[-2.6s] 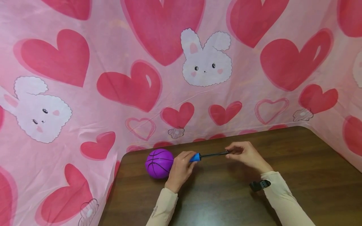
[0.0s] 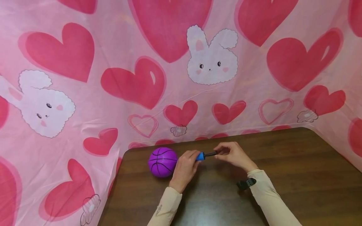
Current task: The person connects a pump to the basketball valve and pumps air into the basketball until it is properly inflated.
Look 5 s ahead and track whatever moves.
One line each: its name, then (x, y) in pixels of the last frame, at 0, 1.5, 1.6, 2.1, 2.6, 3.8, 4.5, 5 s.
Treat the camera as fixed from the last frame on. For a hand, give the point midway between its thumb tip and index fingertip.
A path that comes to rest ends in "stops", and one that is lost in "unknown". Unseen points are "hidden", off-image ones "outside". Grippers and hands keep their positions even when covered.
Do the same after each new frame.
right hand: (215, 155) (217, 153) (213, 154) (204, 155) (206, 156) (230, 155) (223, 154) (206, 155)

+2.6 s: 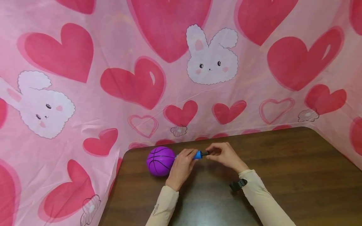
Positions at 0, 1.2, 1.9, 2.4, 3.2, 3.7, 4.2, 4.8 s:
right hand: (206, 156) (231, 155) (223, 154) (206, 156) (208, 156) (223, 154) (229, 154) (216, 154)

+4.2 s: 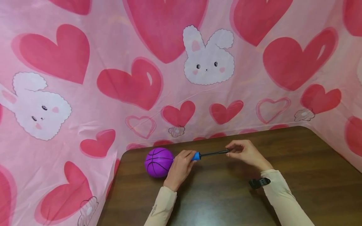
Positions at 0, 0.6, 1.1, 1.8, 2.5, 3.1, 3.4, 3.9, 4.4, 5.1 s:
right hand: (227, 153) (213, 154) (204, 157) (213, 156) (227, 155) (226, 154) (219, 155) (203, 157) (203, 156) (223, 155)

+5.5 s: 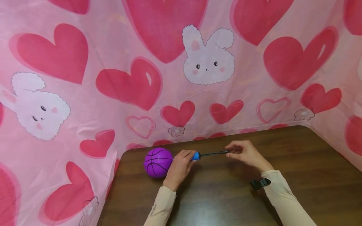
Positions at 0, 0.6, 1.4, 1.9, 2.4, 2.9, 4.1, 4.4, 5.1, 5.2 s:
left hand: (197, 158) (197, 158) (195, 156) (196, 157) (198, 159) (188, 152) (181, 150) (184, 154) stops
right hand: (227, 154) (225, 154) (202, 155) (203, 155) (206, 156) (209, 157) (209, 162) stops

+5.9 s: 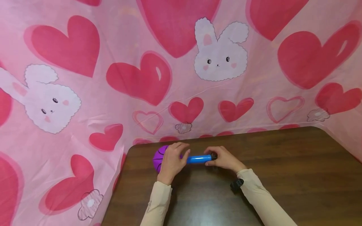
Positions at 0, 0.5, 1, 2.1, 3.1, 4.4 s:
blue hand pump: (200, 159) (198, 160) (198, 159) (197, 158) (200, 160) (216, 160)
left hand: (189, 150) (177, 155) (177, 155) (179, 156) stops
right hand: (205, 161) (201, 162) (199, 163) (193, 163) (197, 163) (215, 164)

